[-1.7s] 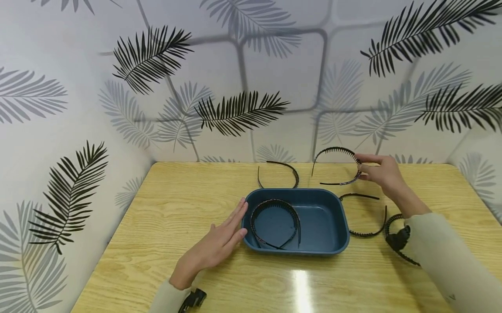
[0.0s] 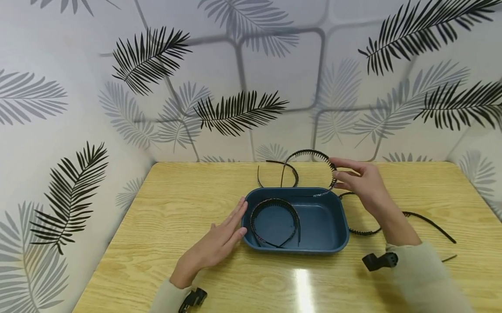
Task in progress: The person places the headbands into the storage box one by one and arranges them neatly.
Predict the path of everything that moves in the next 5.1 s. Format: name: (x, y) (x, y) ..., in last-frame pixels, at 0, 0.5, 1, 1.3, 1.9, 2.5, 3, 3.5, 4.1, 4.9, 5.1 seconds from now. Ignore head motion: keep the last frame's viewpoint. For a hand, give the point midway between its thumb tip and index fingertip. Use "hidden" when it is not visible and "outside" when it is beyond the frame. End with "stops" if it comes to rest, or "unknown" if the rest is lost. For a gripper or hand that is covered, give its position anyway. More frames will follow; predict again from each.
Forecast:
black toothed headband: (310, 171) (294, 180) (282, 194) (279, 201) (277, 211) (276, 216) stops
right hand: (326, 165) (311, 172) (300, 182) (297, 187) (293, 195) (291, 200) (291, 202) (290, 204) (290, 207) (290, 204) (291, 202)

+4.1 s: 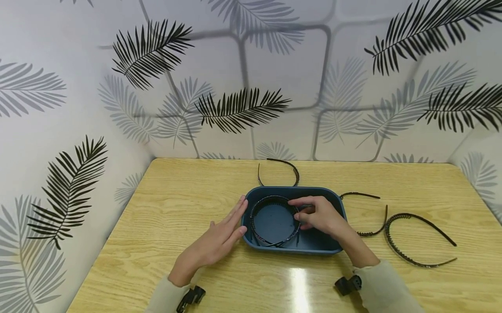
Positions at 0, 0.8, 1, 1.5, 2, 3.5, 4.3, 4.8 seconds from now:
right hand: (290, 206) (291, 203) (292, 201) (292, 195) (298, 186) (292, 158) (293, 165) (291, 171)

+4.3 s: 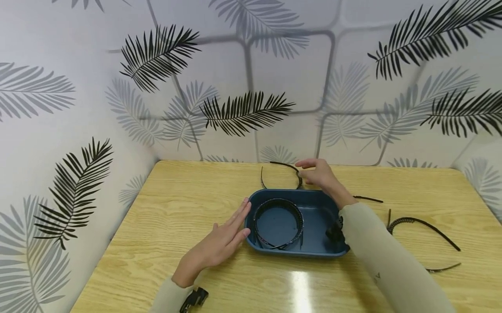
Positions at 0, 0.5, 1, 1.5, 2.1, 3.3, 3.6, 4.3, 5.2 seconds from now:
black toothed headband: (282, 177) (282, 177) (282, 176) (283, 176) (285, 176) (293, 164) (293, 167) (295, 189) (287, 206)
right hand: (296, 168) (294, 174) (295, 177) (296, 176) (298, 171) (309, 158) (311, 162) (312, 182) (305, 197)

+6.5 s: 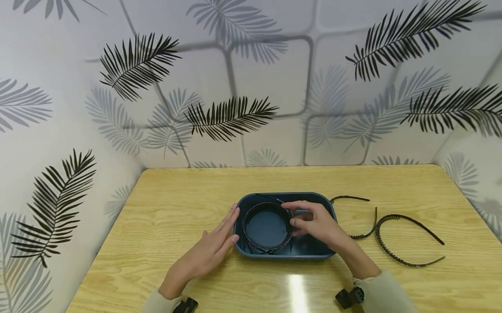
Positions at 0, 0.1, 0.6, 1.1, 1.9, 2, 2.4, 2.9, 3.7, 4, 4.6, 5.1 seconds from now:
right hand: (285, 210) (285, 210) (285, 211) (285, 215) (285, 214) (286, 213) (291, 206) (319, 192) (372, 189) (383, 191) (389, 201) (384, 212)

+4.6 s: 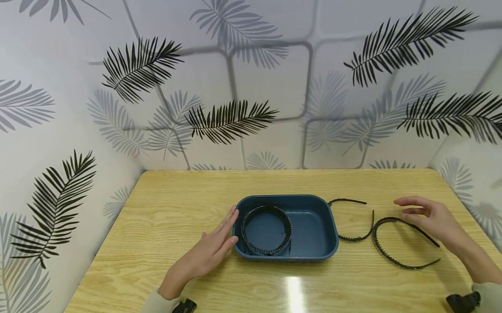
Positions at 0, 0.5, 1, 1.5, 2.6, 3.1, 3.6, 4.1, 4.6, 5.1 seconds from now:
black toothed headband: (403, 243) (403, 243) (405, 244) (401, 238) (399, 217) (393, 211) (389, 206) (376, 202) (355, 195) (338, 191)
right hand: (386, 204) (382, 215) (385, 218) (393, 217) (404, 205) (399, 198) (397, 194) (387, 191) (369, 186) (352, 182)

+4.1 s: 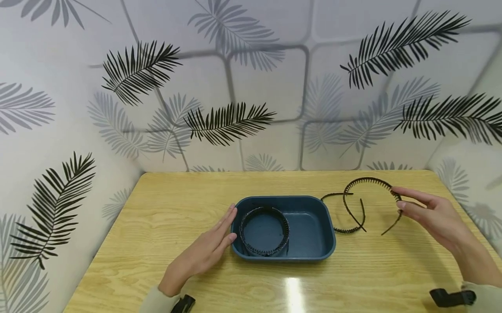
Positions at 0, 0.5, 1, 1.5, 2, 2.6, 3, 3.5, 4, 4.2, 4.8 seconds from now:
black toothed headband: (373, 203) (351, 195) (335, 191) (318, 188) (300, 190) (284, 194) (278, 202) (271, 214) (266, 223) stops
right hand: (384, 192) (366, 187) (349, 183) (334, 180) (316, 180) (301, 184) (296, 189) (288, 198) (282, 204) stops

